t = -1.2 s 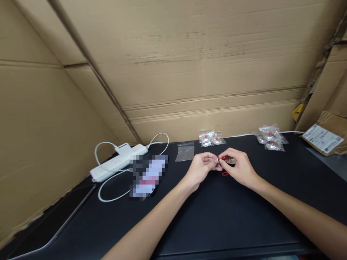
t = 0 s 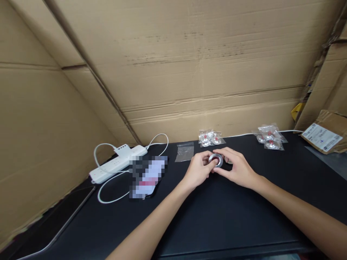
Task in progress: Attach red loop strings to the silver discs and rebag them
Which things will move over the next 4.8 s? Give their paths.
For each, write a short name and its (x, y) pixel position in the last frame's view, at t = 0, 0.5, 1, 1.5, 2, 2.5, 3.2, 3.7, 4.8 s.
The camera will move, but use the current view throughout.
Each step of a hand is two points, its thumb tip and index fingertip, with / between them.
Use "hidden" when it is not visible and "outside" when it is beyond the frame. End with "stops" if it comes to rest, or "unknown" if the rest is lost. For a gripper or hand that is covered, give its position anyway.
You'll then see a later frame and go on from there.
silver disc: (216, 160) (206, 160) (205, 159) hidden hidden hidden (203, 162) stops
silver disc: hidden (229, 160) (226, 155) (213, 156) (210, 152) (217, 156) (220, 158) (228, 169) (228, 172)
red loop string: (216, 161) (206, 160) hidden hidden hidden hidden hidden (204, 163) (204, 163)
red loop string: (227, 174) (227, 174) (227, 174) (227, 174) (222, 160) (225, 154) (224, 161) (232, 172) (230, 177)
left hand: (220, 159)/(218, 161) (206, 160)/(209, 154) (209, 154)/(208, 150) (213, 154)/(212, 155) (213, 154)/(209, 151) (223, 160)/(220, 155) (224, 164)/(222, 159) (229, 167)/(230, 165) (232, 172)/(226, 171)
right hand: (218, 165)/(214, 152) (233, 156)/(233, 157) (229, 150)/(230, 151) (224, 165)/(225, 165) (222, 161)/(220, 163) (222, 157)/(220, 154) (226, 161)/(221, 162) (233, 168)/(230, 168) (233, 173)/(228, 173)

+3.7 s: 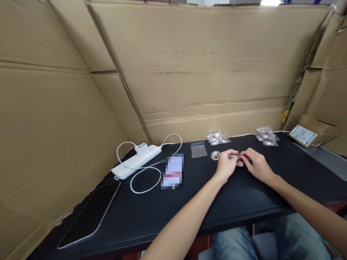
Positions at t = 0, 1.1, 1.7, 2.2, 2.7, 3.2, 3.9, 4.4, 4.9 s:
silver disc: (239, 157) (240, 158) (241, 159) (240, 157) (224, 146) (229, 146) (227, 151) stops
red loop string: (244, 157) (242, 159) (243, 159) (242, 156) (227, 145) (229, 145) (228, 150) stops
left hand: (240, 155)/(241, 153) (243, 158)/(239, 158) (245, 160)/(240, 158) (243, 159)/(239, 157) (227, 145)/(224, 147) (234, 146)/(230, 147) (228, 149)/(224, 145) (230, 150)/(227, 147) (230, 150)/(227, 147)
right hand: (243, 156)/(240, 157) (244, 159)/(240, 159) (244, 159)/(240, 160) (244, 157)/(241, 158) (226, 146)/(224, 146) (229, 146)/(228, 145) (229, 149)/(230, 149) (229, 150)/(229, 150) (229, 148)/(228, 147)

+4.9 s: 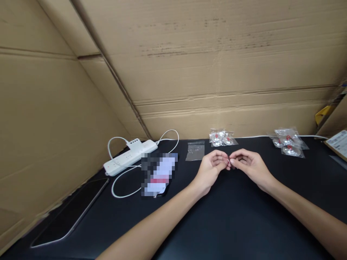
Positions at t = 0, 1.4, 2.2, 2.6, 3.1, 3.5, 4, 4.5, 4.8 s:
silver disc: hidden (223, 163) (225, 157) (225, 158) (234, 166) (235, 170) (238, 171) (233, 158) (231, 155)
silver disc: (229, 162) (233, 153) (226, 155) (226, 156) (235, 163) (235, 166) (238, 167) (233, 156) (232, 153)
red loop string: (229, 160) (236, 152) (231, 149) (231, 150) (237, 169) (234, 165) (236, 165) (234, 159) (233, 156)
left hand: (232, 163)/(229, 158) (226, 158)/(225, 163) (224, 151)/(227, 153) (224, 151)/(227, 154) (232, 161)/(231, 163) (232, 164)/(230, 166) (234, 163)/(236, 167) (229, 151)/(233, 156) (226, 148)/(233, 153)
right hand: (231, 160)/(231, 157) (235, 155)/(233, 152) (233, 162)/(226, 153) (231, 164)/(225, 153) (233, 171)/(229, 158) (235, 172)/(235, 157) (237, 172)/(233, 163) (234, 161)/(231, 157) (233, 158)/(232, 154)

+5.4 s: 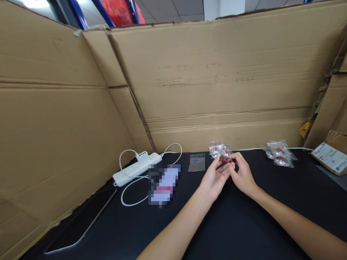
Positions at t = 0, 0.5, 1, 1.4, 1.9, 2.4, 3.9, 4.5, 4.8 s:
clear zip bag: (197, 162) (197, 162) (197, 162) (197, 162) (197, 162) (197, 162) (211, 168) (222, 170) (221, 169)
left hand: (219, 155)/(226, 158) (223, 156)/(228, 161) (230, 162)/(226, 164) (230, 162)/(226, 164) (229, 161)/(228, 164) (228, 159)/(227, 163) (210, 167)/(208, 165) (222, 167)/(224, 165) (222, 165)/(222, 161)
right hand: (229, 164)/(227, 162) (230, 164)/(228, 164) (230, 167)/(228, 167) (230, 167)/(228, 166) (231, 166)/(229, 166) (231, 166)/(230, 164) (230, 169)/(228, 168) (235, 160)/(235, 160) (233, 162)/(233, 161)

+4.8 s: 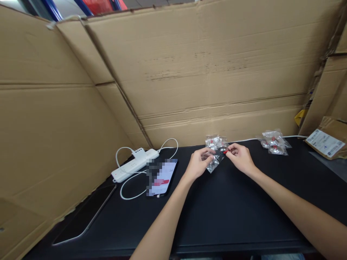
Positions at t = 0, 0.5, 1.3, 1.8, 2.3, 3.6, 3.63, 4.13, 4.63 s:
silver disc: (223, 150) (221, 151) (218, 159) (213, 157) (217, 159) (221, 166) (221, 167) (223, 170) (221, 171)
silver disc: (223, 149) (222, 150) (218, 158) (214, 156) (218, 158) (222, 166) (222, 166) (224, 169) (222, 170)
red loop string: (226, 151) (224, 153) (222, 158) (218, 155) (219, 157) (224, 163) (224, 164) (225, 167) (223, 169)
clear zip bag: (215, 160) (212, 156) (214, 161) (212, 158) (215, 159) (219, 165) (219, 165) (221, 170) (218, 169)
left hand: (215, 157)/(216, 153) (215, 152)/(215, 150) (223, 160)/(223, 155) (219, 154)/(218, 153) (218, 153)/(218, 152) (218, 155)/(217, 156) (218, 155)/(218, 156) (223, 160)/(222, 163) (219, 160)/(218, 167)
right hand: (227, 153)/(227, 153) (225, 154)/(225, 153) (220, 163)/(222, 162) (220, 154)/(219, 153) (223, 152)/(224, 153) (224, 152)/(221, 151) (223, 153)/(221, 152) (221, 161)/(222, 160) (223, 161)/(224, 161)

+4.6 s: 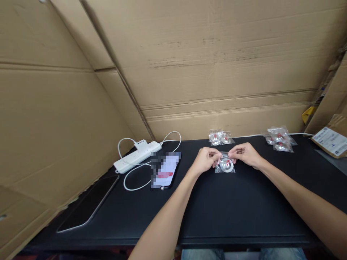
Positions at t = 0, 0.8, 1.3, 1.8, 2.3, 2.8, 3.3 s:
silver disc: (226, 165) (231, 149) (278, 132) hidden hidden hidden hidden
silver disc: (227, 165) (231, 149) (278, 132) hidden hidden hidden hidden
clear zip bag: (225, 163) (230, 147) (277, 132) (277, 133) stops
clear bag of silver discs: (226, 139) (226, 139) (226, 139) (226, 139) (226, 139) (229, 141) (232, 159)
left hand: (224, 154)/(222, 161) (220, 146)/(221, 146) (218, 147)/(218, 151) (217, 147)/(218, 152) (210, 145)/(211, 147) (212, 144)/(213, 144) (225, 147)/(228, 156)
right hand: (228, 156)/(228, 156) (231, 148)/(232, 145) (281, 128)/(284, 127) (267, 138)/(270, 132) (254, 139)/(256, 129) (229, 150)/(227, 148) (233, 154)/(230, 151)

